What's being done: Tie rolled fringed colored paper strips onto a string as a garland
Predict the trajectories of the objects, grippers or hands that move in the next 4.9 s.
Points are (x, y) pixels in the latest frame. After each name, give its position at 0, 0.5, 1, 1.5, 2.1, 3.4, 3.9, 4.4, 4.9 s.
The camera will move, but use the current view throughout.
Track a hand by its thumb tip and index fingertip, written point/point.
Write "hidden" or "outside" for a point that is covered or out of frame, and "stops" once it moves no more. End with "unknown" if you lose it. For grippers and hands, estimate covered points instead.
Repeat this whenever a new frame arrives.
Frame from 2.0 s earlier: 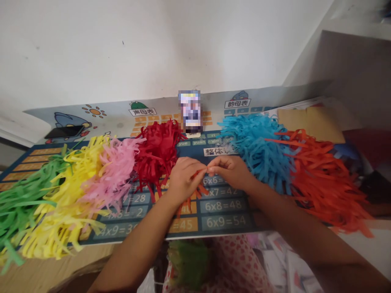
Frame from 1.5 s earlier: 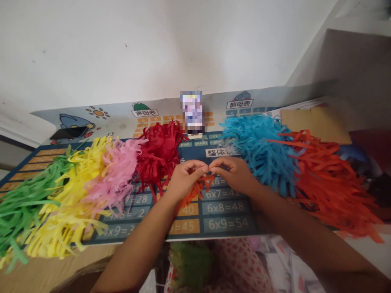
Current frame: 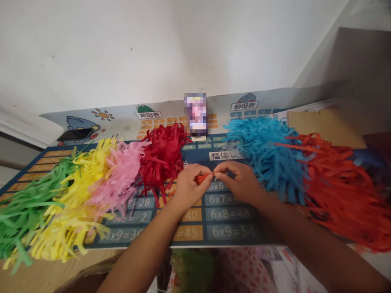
orange fringed paper tassel: (200, 179) (201, 179) (202, 176) (202, 182) (202, 193) stops
left hand: (212, 175)/(211, 178) (212, 176)/(212, 180) (212, 173)/(211, 170) (210, 173)/(213, 177) (213, 175)/(212, 176) (211, 176)/(211, 178) (213, 173)/(212, 174) stops

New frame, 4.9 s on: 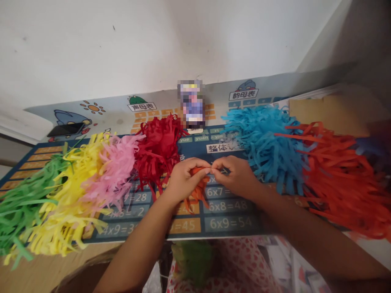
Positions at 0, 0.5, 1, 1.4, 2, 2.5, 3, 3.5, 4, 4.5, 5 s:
orange fringed paper tassel: (198, 186) (197, 187) (197, 188) (196, 187) (196, 189) (196, 188) outside outside outside outside outside
left hand: (210, 169)/(210, 170) (210, 169)/(210, 170) (210, 170)/(210, 170) (208, 168)/(207, 169) (212, 172)/(208, 172) (208, 168)/(205, 168) (199, 279)/(203, 283) (199, 278)/(199, 281) unknown
right hand: (213, 169)/(212, 173) (213, 168)/(210, 173) (216, 170)/(213, 173) (212, 168)/(210, 171) (213, 172)/(212, 175) (214, 167)/(213, 166) outside/(206, 290) (209, 285)/(206, 289) (195, 127)/(199, 109) (200, 111)/(201, 113) (200, 270)/(198, 273)

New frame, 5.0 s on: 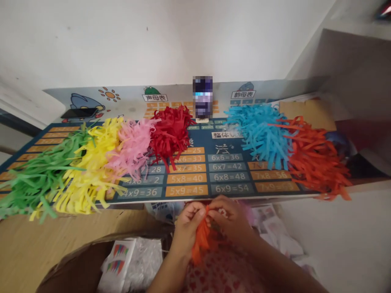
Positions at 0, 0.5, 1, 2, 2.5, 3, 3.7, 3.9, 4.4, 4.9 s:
orange fringed paper tassel: (203, 234) (215, 235) (219, 238) (221, 239) (222, 229) (231, 236) (224, 237) (224, 236) (225, 239) (223, 239)
white string: hidden hidden hidden (313, 235) outside (322, 243) (229, 215) (228, 215) (230, 227) (229, 223)
left hand: (205, 210)/(204, 217) (220, 214)/(218, 215) (222, 223)/(222, 224) (243, 222)/(237, 229) (236, 210)/(228, 216) (238, 220)/(240, 223) (221, 215)/(216, 215) (222, 215)/(216, 216) (228, 220)/(223, 220) (225, 219)/(222, 219)
right hand: (209, 212)/(207, 215) (225, 212)/(222, 216) (225, 214)/(221, 217) (356, 239)/(344, 253) unknown

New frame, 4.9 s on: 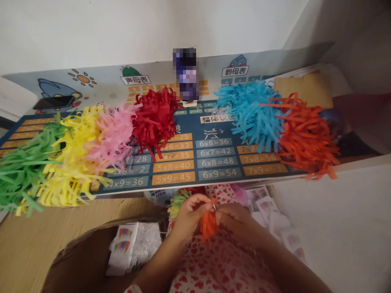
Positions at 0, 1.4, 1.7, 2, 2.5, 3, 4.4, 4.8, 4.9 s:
orange fringed paper tassel: (208, 223) hidden hidden hidden hidden hidden (192, 210) stops
blue fringed paper strip: hidden hidden hidden (259, 110) (295, 57) outside (202, 159) stops
left hand: (211, 205)/(209, 204) (209, 201)/(212, 204) (204, 201)/(212, 193) (198, 205)/(206, 198) (202, 207)/(209, 200) (204, 208)/(211, 202) (183, 182)/(194, 169) (190, 189)/(198, 171) (200, 183)/(207, 170)

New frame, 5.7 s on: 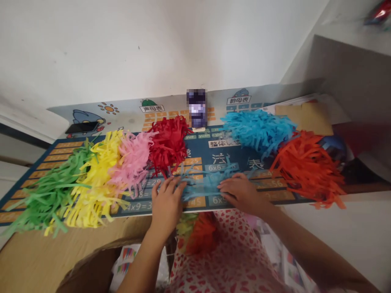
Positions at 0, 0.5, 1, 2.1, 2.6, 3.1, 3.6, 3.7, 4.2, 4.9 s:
blue fringed paper strip: (205, 185) (211, 184) (210, 184) (213, 178) (211, 183) (210, 185) (211, 186) (213, 182) (215, 181) (212, 183)
left hand: (179, 198)/(186, 186) (200, 186)/(201, 188) (199, 183)/(197, 186) (202, 189)/(203, 190) (200, 193)/(202, 193) (200, 184)/(197, 190) (201, 185)/(203, 181) (203, 189)/(207, 188) (202, 189)/(205, 188) (199, 188)/(200, 190)
right hand: (223, 193)/(220, 193) (218, 180)/(221, 183) (214, 177)/(219, 178) (222, 180)/(220, 180) (220, 186)/(222, 188) (217, 182)/(222, 183) (218, 180)/(219, 177) (220, 180)/(220, 180) (226, 182)/(228, 183) (223, 179)/(225, 180)

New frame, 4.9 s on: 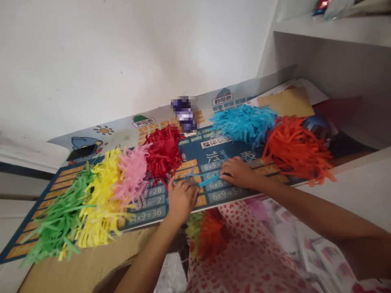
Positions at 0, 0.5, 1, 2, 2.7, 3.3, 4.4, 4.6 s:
blue fringed paper strip: (209, 181) (208, 180) (209, 180) (207, 180) (208, 180) (210, 181) (221, 226) (217, 221)
left hand: (197, 187)/(199, 189) (196, 184)/(195, 187) (197, 184)/(195, 182) (201, 183)/(201, 185) (197, 182)/(196, 184) (207, 185)/(207, 186) (210, 203)/(213, 206) (211, 203)/(217, 204)
right hand: (219, 175)/(222, 176) (219, 175)/(223, 175) (219, 175)/(221, 174) (214, 178)/(217, 180) (218, 175)/(220, 176) (213, 179)/(218, 182) (212, 202)/(216, 203) (212, 199)/(213, 199)

